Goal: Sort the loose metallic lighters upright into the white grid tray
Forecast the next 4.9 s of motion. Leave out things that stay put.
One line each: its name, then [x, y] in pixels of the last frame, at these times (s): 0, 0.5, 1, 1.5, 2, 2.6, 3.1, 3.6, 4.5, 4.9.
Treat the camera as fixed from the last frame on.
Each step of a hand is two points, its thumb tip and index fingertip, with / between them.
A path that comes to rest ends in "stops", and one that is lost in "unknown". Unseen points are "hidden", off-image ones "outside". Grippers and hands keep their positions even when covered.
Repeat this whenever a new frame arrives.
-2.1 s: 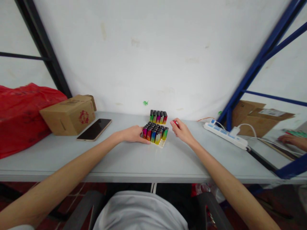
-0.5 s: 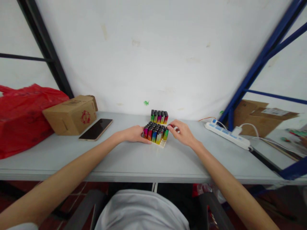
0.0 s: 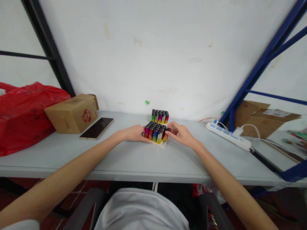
red metallic lighter: [167, 134] [165, 135] [166, 134] [157, 129] [155, 125] stops
white grid lighter tray: [156, 136] [156, 136] [156, 136] [148, 130] [147, 126] stops
white grid lighter tray: [160, 119] [160, 119] [159, 118] [173, 125] [178, 130] [177, 130] [176, 131] stops
left hand: [151, 143]/[150, 139] [151, 143]/[149, 139] [152, 143]/[147, 138] [145, 137]/[142, 131] [146, 109]/[146, 99] [184, 138]/[180, 118] [181, 138]/[178, 121] [181, 139]/[177, 122] [181, 140]/[176, 118] [181, 140]/[176, 119]
right hand: [166, 133]/[166, 130] [164, 136]/[165, 131] [155, 116]/[157, 109] [165, 117]/[173, 116] [179, 118]/[181, 122] [177, 120]/[175, 123] [183, 119]/[182, 123] [187, 123]/[187, 127] [177, 122]/[173, 123] [181, 124]/[179, 126]

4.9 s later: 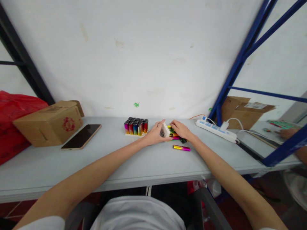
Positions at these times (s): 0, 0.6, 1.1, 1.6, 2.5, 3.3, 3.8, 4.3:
right hand: [172, 124]/[170, 126] [168, 125]/[167, 124] [166, 129]/[166, 131] [168, 129]/[168, 131] [165, 134]/[164, 132] [168, 134]/[164, 133] [167, 131]/[164, 131] [165, 135]/[161, 130]

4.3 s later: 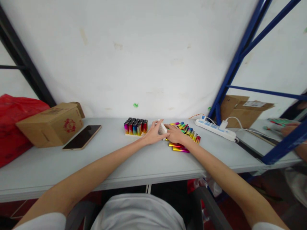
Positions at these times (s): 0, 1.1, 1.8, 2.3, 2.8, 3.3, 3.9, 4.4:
white grid lighter tray: [136, 130] [136, 130] [136, 130] [136, 130] [136, 130] [133, 130] [150, 131] [158, 128]
white grid lighter tray: [162, 129] hidden [164, 120] [167, 120] [169, 119] [163, 118] stops
left hand: [169, 135]/[164, 120] [160, 106]/[158, 100] [164, 114]/[159, 107] [163, 121]/[161, 118] [167, 119]/[167, 116] [124, 138]/[122, 130] [157, 140]/[147, 121] [163, 137]/[158, 119]
right hand: [164, 135]/[161, 130] [166, 122]/[164, 119] [166, 125]/[166, 124] [167, 127]/[167, 127] [167, 124]/[166, 121] [130, 127]/[132, 116] [147, 117]/[155, 121] [156, 117]/[159, 111]

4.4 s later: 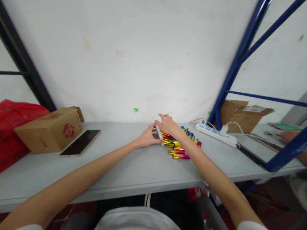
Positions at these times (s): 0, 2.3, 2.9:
right hand: [157, 122]/[160, 116] [161, 131]/[161, 134] [161, 131]/[162, 132]

